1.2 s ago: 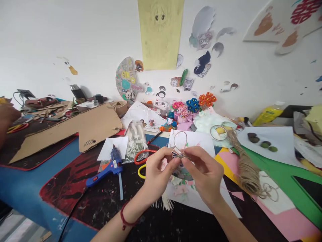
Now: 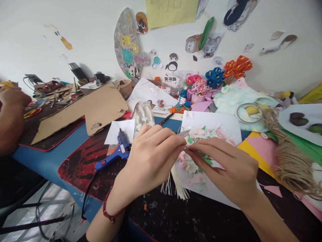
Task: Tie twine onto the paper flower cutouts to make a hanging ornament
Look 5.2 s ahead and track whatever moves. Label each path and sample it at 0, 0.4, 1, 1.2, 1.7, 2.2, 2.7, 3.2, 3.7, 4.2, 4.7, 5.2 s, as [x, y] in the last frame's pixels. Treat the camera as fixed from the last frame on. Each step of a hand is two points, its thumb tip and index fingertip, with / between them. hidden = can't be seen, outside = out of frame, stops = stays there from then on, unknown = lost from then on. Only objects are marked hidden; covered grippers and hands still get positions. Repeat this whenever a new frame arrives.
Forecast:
grey-green paper cutout with twine loop: [188, 153] [190, 164] [194, 168] [195, 170] [197, 171] [197, 172] [198, 172] [197, 172] [197, 171] [203, 168] [233, 161] [252, 154]
left hand: [183, 148]/[186, 145] [182, 153]/[190, 152] [178, 155]/[191, 160] [177, 156]/[192, 160] [174, 155]/[192, 162] [175, 155]/[191, 162] [174, 156]/[190, 161] [175, 156]/[191, 161] [175, 157]/[190, 161] [187, 148]/[198, 155] [234, 132]/[233, 141] [265, 124]/[261, 135]
right hand: [193, 152]/[188, 149] [194, 153]/[191, 152] [195, 157]/[193, 157] [194, 157]/[194, 159] [194, 157]/[194, 160] [194, 158]/[193, 160] [194, 157]/[192, 159] [194, 157]/[192, 158] [194, 157]/[192, 157] [199, 151]/[197, 152] [226, 138]/[222, 136] [248, 130]/[245, 128]

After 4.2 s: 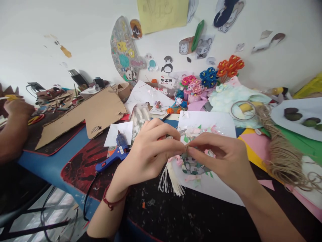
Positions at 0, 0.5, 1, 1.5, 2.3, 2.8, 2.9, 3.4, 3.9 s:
grey-green paper cutout with twine loop: [192, 164] [217, 156] [233, 148] [227, 146] [219, 143] [222, 142] [222, 143] [221, 140] [220, 140]
left hand: [176, 146]/[187, 152] [215, 130]/[216, 138] [240, 121]/[239, 131] [230, 119]/[229, 129] [223, 118]/[225, 130] [225, 121]/[227, 128] [226, 119]/[230, 126] [226, 108]/[228, 115] [228, 113]/[222, 122]
right hand: [189, 149]/[188, 150] [212, 135]/[209, 134] [231, 127]/[229, 125] [225, 125]/[225, 124] [222, 125]/[224, 123] stops

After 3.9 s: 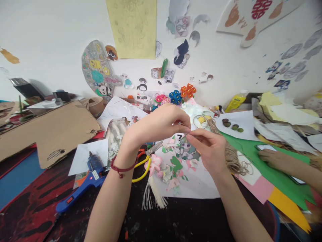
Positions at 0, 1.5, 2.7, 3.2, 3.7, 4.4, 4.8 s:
grey-green paper cutout with twine loop: [187, 148] [185, 149] [187, 146] [198, 143] stops
left hand: [189, 129]/[187, 135] [182, 126]/[185, 127] [189, 135]/[185, 128] [206, 134]/[192, 135] [202, 136]/[195, 139] [203, 137]/[192, 139] [202, 138]/[191, 139]
right hand: [187, 136]/[187, 135] [184, 140]/[184, 134] [189, 138]/[188, 137] [200, 139]/[201, 136] [202, 141]/[206, 137] [201, 142]/[205, 137] [200, 142]/[202, 138]

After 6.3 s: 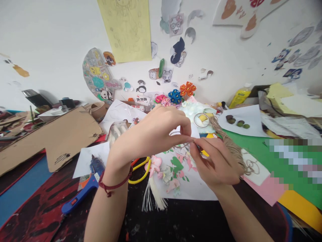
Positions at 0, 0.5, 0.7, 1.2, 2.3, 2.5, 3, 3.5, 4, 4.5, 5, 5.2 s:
grey-green paper cutout with twine loop: [191, 143] [191, 141] [186, 141] [176, 155] [169, 157] [169, 150] [167, 152] [164, 143] [153, 127] [141, 123] [152, 136] [169, 145]
left hand: [189, 137]/[187, 140] [197, 138]/[191, 136] [195, 144]/[193, 135] [191, 120]/[179, 132] [188, 132]/[179, 136] [183, 121]/[179, 124] [172, 123]/[170, 127] [173, 116]/[171, 121] [152, 94]/[154, 102] [138, 90]/[141, 99] [160, 102]/[157, 112] [178, 113]/[174, 119]
right hand: [193, 142]/[192, 141] [193, 140]/[192, 139] [190, 139]/[189, 138] [178, 147]/[177, 143] [169, 153]/[179, 159] [172, 149]/[181, 153] [169, 150]/[178, 154] [168, 150]/[169, 143] [184, 137]/[181, 137] [177, 138]/[177, 136] [182, 135]/[180, 139] [174, 143]/[173, 133]

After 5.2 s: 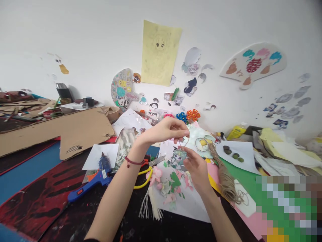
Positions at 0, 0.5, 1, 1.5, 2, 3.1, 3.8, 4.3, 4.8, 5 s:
grey-green paper cutout with twine loop: [179, 157] [186, 163] [191, 161] [190, 162] [190, 163] [194, 159] [186, 136] [184, 125] stops
left hand: [193, 135]/[188, 138] [196, 142]/[194, 135] [197, 154]/[196, 153] [195, 155]/[193, 156] [196, 156]/[192, 156] [196, 153]/[196, 151] [187, 129]/[187, 130] [186, 116]/[183, 118] [186, 113]/[183, 115] [188, 115]/[185, 118]
right hand: [183, 156]/[181, 149] [185, 156]/[188, 166] [189, 155]/[195, 167] [187, 156]/[193, 167] [187, 157]/[190, 165] [192, 154]/[196, 163] [203, 114]/[201, 119] [206, 111]/[207, 121] [192, 116]/[196, 128] [200, 113]/[199, 124]

